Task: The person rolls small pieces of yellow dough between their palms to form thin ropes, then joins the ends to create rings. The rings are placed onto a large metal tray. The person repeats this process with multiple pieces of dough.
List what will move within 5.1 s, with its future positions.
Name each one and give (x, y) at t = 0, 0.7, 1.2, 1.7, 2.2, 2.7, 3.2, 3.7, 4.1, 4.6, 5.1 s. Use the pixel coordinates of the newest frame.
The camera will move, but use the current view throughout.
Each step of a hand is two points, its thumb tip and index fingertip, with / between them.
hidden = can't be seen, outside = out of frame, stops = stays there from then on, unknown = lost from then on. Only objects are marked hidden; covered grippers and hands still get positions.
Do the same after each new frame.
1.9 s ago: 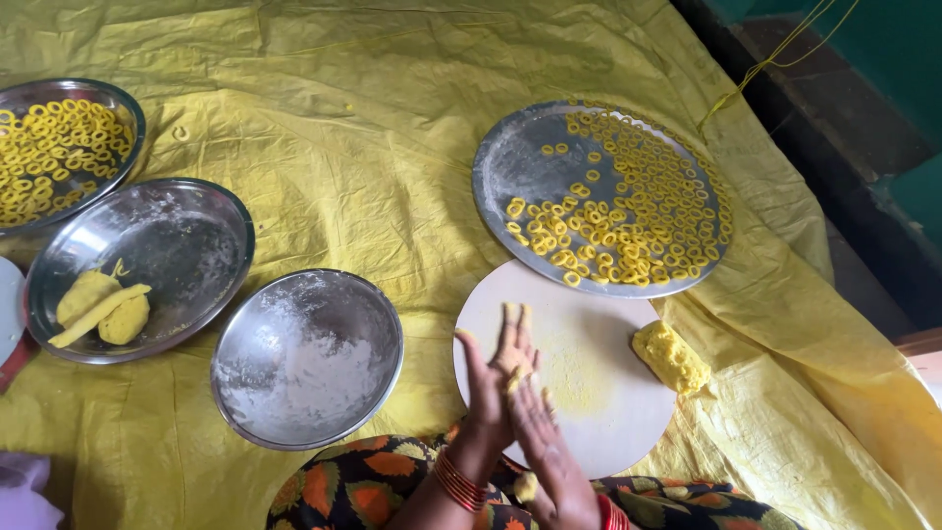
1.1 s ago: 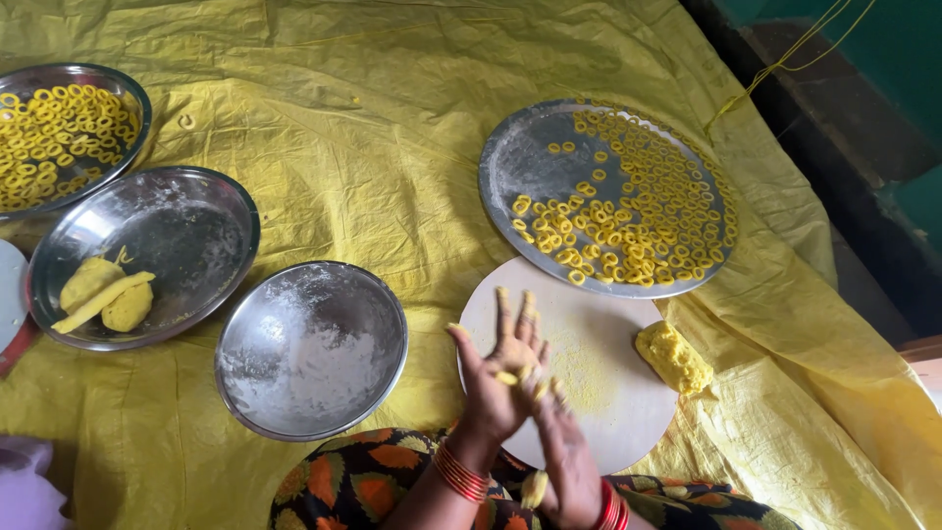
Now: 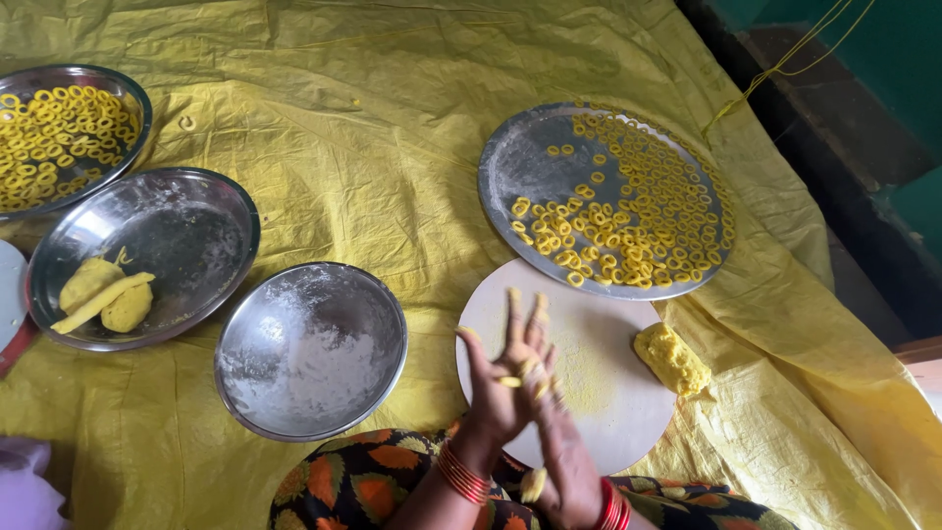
small yellow dough rope: (512, 381) (527, 393) (576, 384) (555, 358) (524, 350) (535, 350) (525, 394) (512, 401) (513, 407) (537, 406) (522, 382)
left hand: (452, 331)/(513, 285) (485, 308)/(533, 288) (568, 376)/(573, 352) (550, 351)/(559, 343) (522, 328)/(541, 335) (503, 319)/(533, 323) (508, 310)/(504, 297) (594, 480)/(614, 442) (618, 513)/(640, 467) (518, 332)/(521, 320) (487, 324)/(505, 309)
right hand: (533, 480)/(539, 387) (548, 401)/(551, 378) (581, 391)/(585, 370) (655, 360)/(657, 339) (701, 348)/(697, 336) (670, 367)/(670, 345) (647, 336)/(659, 323) (510, 413)/(502, 384) (510, 418)/(504, 390) (530, 397)/(530, 388) (524, 401)/(521, 378)

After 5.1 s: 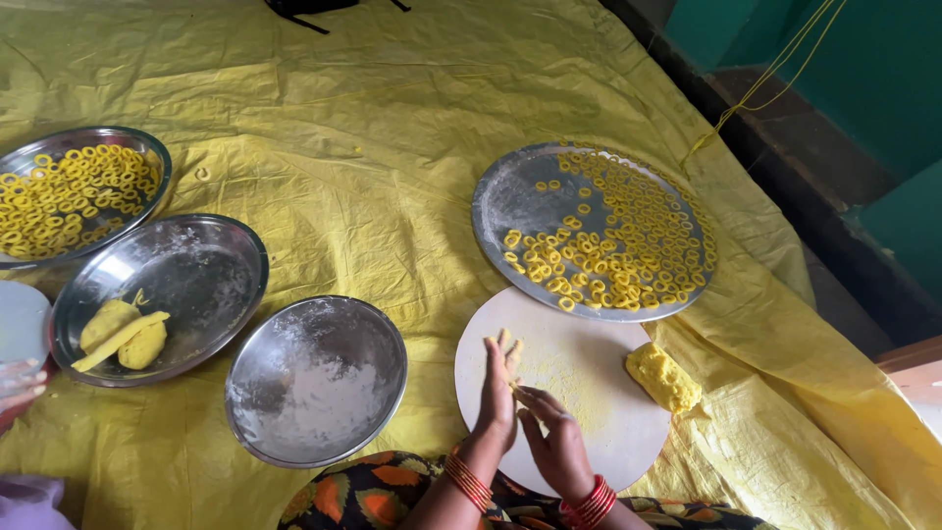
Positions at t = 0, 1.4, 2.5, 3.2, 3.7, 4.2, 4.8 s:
small yellow dough rope: (517, 390) (533, 377) (503, 372) (507, 375) (518, 387) stops
left hand: (484, 342)/(502, 330) (490, 348)/(522, 329) (453, 334)/(483, 312) (459, 335)/(488, 313) (463, 343)/(507, 311) (458, 336)/(507, 303) (457, 341)/(493, 310)
right hand: (523, 418)/(519, 395) (537, 414)/(544, 363) (610, 379)/(567, 362) (551, 391)/(577, 343) (527, 449)/(527, 383) (527, 459)/(532, 384) (518, 457)/(519, 386)

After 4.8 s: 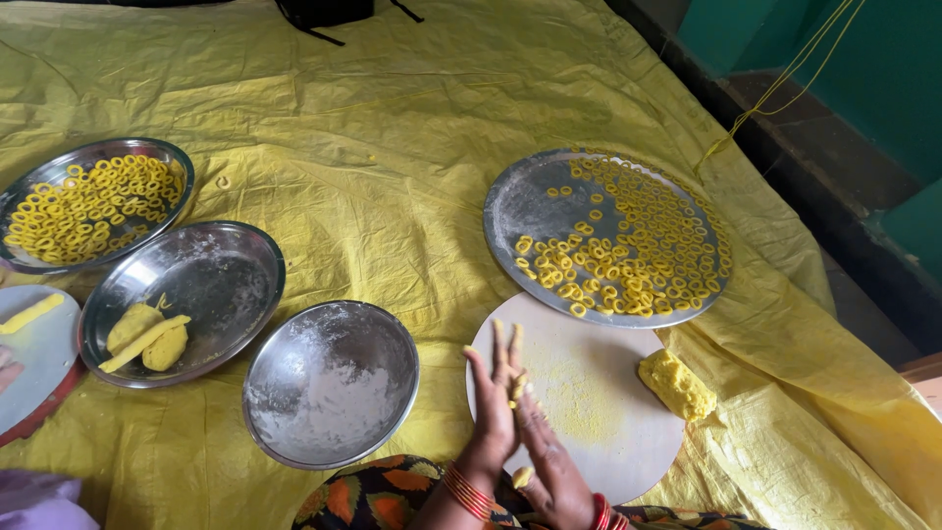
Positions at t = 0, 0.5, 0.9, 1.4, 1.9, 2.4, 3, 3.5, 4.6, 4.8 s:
small yellow dough rope: (514, 402) (504, 401) (512, 399) (527, 408) (530, 412) (523, 394) (531, 383) (545, 393) stops
left hand: (461, 350)/(498, 319) (441, 341)/(474, 307) (465, 351)/(500, 321) (502, 371)/(546, 371) (524, 374)/(540, 380) (505, 366)/(538, 375) (501, 363)/(540, 372) (535, 378)/(547, 370) (519, 365)/(538, 364) (520, 366)/(536, 363)
right hand: (522, 468)/(524, 395) (531, 453)/(525, 400) (523, 454)/(522, 393) (579, 404)/(570, 372) (595, 392)/(563, 374) (594, 397)/(576, 367) (567, 395)/(547, 375) (583, 394)/(572, 374) (564, 403)/(566, 384) (590, 379)/(618, 342)

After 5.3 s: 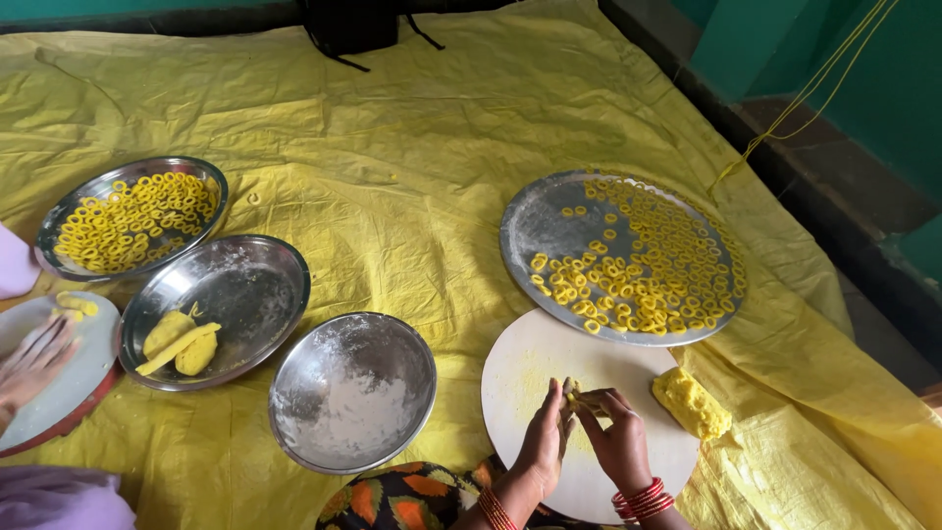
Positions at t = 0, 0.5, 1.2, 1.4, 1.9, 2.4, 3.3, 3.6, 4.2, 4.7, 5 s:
small yellow dough rope: (574, 399) (539, 401) (517, 404) (560, 402) (541, 395) (521, 392) (518, 397) (546, 397) (515, 397) (534, 410) (530, 408)
left hand: (550, 382)/(571, 383) (509, 360)/(531, 344) (490, 352)/(501, 333) (541, 376)/(552, 364) (503, 359)/(551, 344) (457, 347)/(519, 315) (452, 352)/(504, 314) (486, 367)/(538, 336) (445, 352)/(491, 314) (470, 353)/(516, 317) (467, 355)/(511, 315)
right hand: (579, 411)/(580, 395) (543, 450)/(545, 411) (537, 472)/(527, 424) (577, 442)/(569, 391) (553, 443)/(555, 380) (596, 448)/(593, 376) (556, 474)/(575, 397) (551, 458)/(572, 387) (592, 448)/(586, 388) (555, 424)/(554, 398) (542, 456)/(549, 399)

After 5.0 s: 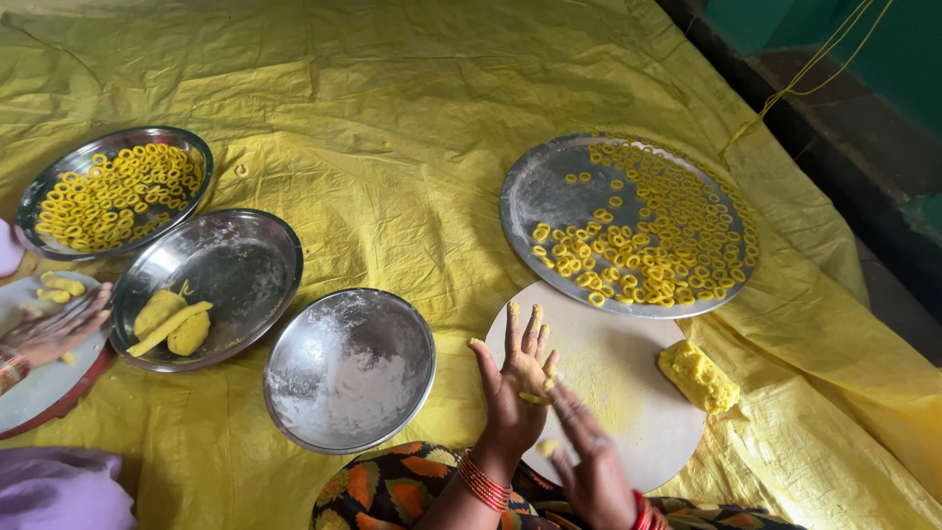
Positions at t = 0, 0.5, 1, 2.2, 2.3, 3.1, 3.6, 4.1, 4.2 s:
small yellow dough rope: (534, 397) (588, 399) (529, 390) (534, 387) (537, 389) (511, 391) (518, 385) (560, 391) (549, 385)
left hand: (469, 343)/(515, 300) (542, 381)/(576, 344) (475, 341)/(525, 314) (463, 343)/(528, 306) (463, 343)/(531, 305) (439, 334)/(494, 282) (453, 337)/(507, 295) (511, 352)/(561, 317) (505, 345)/(552, 316)
right hand: (547, 445)/(554, 387) (588, 409)/(605, 352) (551, 443)/(553, 386) (583, 416)/(587, 387) (575, 422)/(585, 383) (526, 461)/(529, 399) (553, 461)/(541, 387) (552, 429)/(576, 355) (542, 440)/(562, 363)

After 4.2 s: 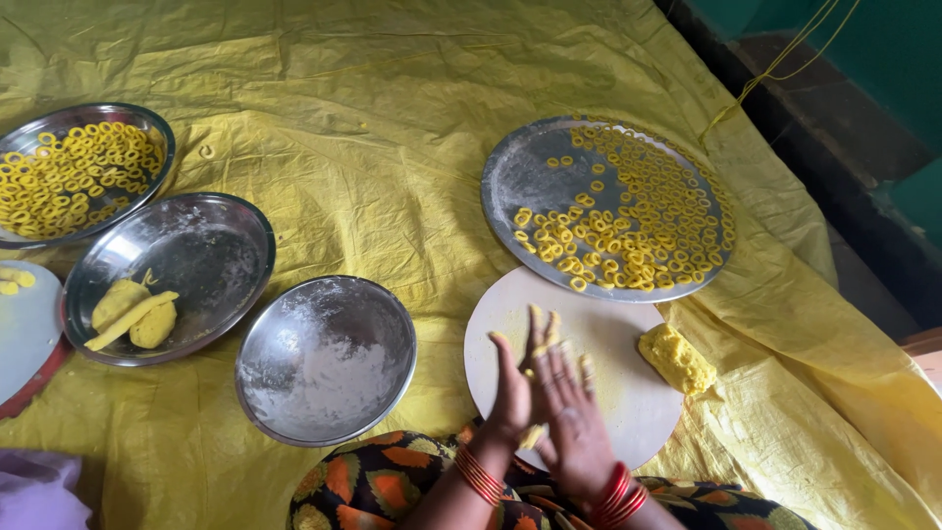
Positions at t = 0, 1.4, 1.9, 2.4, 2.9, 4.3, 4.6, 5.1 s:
small yellow dough rope: (530, 374) (491, 375) (516, 358) (522, 353) (508, 366) (565, 355) stops
left hand: (485, 335)/(533, 305) (441, 324)/(506, 283) (437, 328)/(504, 286) (443, 330)/(516, 290) (449, 331)/(515, 286) (546, 361)/(550, 342) (538, 348)/(545, 338) (542, 349)/(544, 343)
right hand: (523, 429)/(543, 352) (513, 477)/(508, 389) (554, 428)/(552, 352) (536, 434)/(545, 353) (545, 456)/(534, 374) (598, 359)/(595, 349) (598, 363)/(587, 353) (601, 363)/(591, 346)

